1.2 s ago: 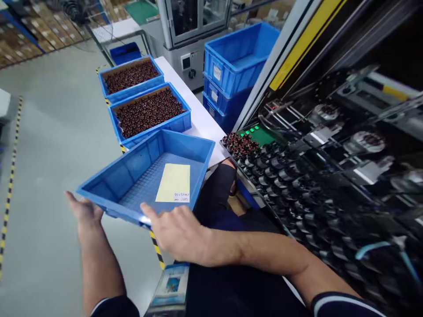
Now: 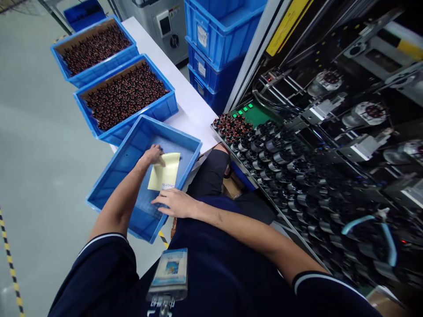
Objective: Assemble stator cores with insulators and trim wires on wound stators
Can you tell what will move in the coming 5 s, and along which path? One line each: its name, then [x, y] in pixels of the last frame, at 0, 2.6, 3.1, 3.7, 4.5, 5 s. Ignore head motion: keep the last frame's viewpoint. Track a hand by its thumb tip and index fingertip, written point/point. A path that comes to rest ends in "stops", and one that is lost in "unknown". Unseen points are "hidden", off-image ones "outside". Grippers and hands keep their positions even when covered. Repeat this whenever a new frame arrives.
empty blue plastic bin: [145, 176] [145, 176] [145, 176] [145, 176] [126, 181] [137, 181]
yellow label backing sheet: [165, 172] [211, 203] [232, 186] [233, 189] stops
small white handwritten label: [168, 187] hidden [302, 245] [271, 244] [253, 221] [254, 214]
left hand: [169, 157]/[165, 153] [260, 229]/[255, 225] [241, 193]/[238, 195] [249, 188]/[242, 182] [118, 236]/[124, 231] [155, 216]/[148, 211]
right hand: [158, 208]/[152, 204] [275, 234]/[275, 233] [307, 252]/[301, 252] [272, 239]/[273, 237] [252, 219]/[250, 217] [252, 212]/[254, 214]

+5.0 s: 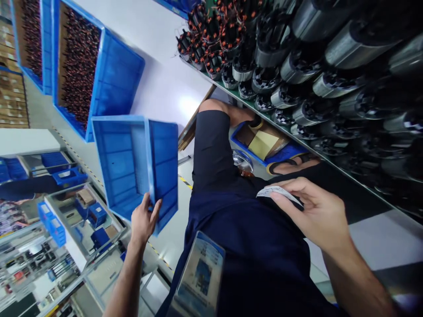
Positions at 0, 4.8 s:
empty blue plastic bin: [135, 172] [104, 219]
left hand: [156, 203]/[154, 197] [73, 249]/[80, 238]
right hand: [268, 193]/[274, 195] [182, 176]/[140, 166]

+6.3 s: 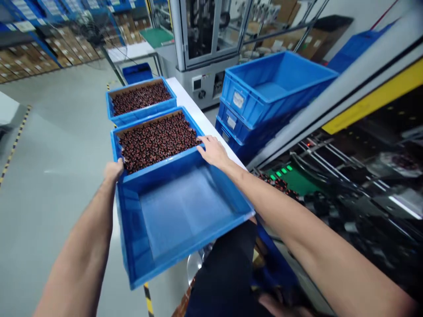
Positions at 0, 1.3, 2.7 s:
empty blue plastic bin: [182, 211] [182, 211] [171, 189]
blue bin full of wound stators: [159, 143] [152, 127] [162, 135]
left hand: [128, 160]/[122, 162] [123, 150]/[117, 153] [163, 234]/[158, 230]
right hand: [198, 147]/[198, 138] [192, 136]/[194, 129] outside

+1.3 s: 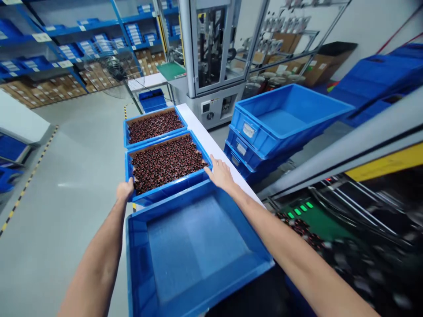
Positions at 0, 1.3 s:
empty blue plastic bin: [195, 251] [182, 226]
blue bin full of wound stators: [168, 165] [177, 172]
left hand: [137, 178]/[131, 180] [172, 282]/[167, 275]
right hand: [205, 170]/[206, 162] outside

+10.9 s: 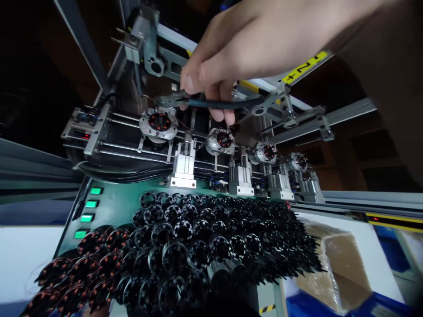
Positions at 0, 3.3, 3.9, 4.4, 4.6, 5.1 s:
wire cutters with light blue handles: [202, 102] [159, 103] [381, 291] [354, 285] [329, 266] [308, 260]
right hand: [177, 89]/[195, 102] [166, 104]/[179, 106] [364, 313]/[360, 258] [350, 309]/[351, 275] [325, 286]/[327, 256] [368, 308]/[355, 261]

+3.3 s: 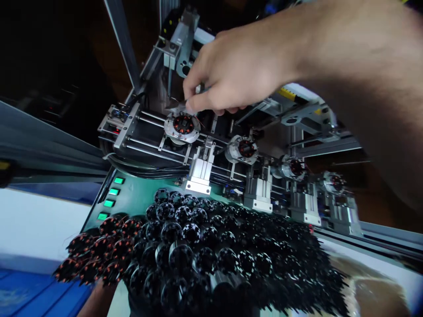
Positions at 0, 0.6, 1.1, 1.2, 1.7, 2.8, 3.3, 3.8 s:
wire cutters with light blue handles: [185, 107] outside outside [357, 314] [330, 299] [330, 299] hidden hidden
copper-wound stator: [183, 124] [183, 124] [183, 124] [183, 124] [183, 124] [163, 117] [116, 204] [112, 222]
copper-wound stator: [246, 148] [246, 148] [246, 148] [246, 148] [246, 148] [248, 149] [129, 211] hidden
right hand: [191, 108]/[204, 111] outside outside outside/[357, 301] outside [242, 174]/[248, 172] [115, 230]/[121, 212] unknown

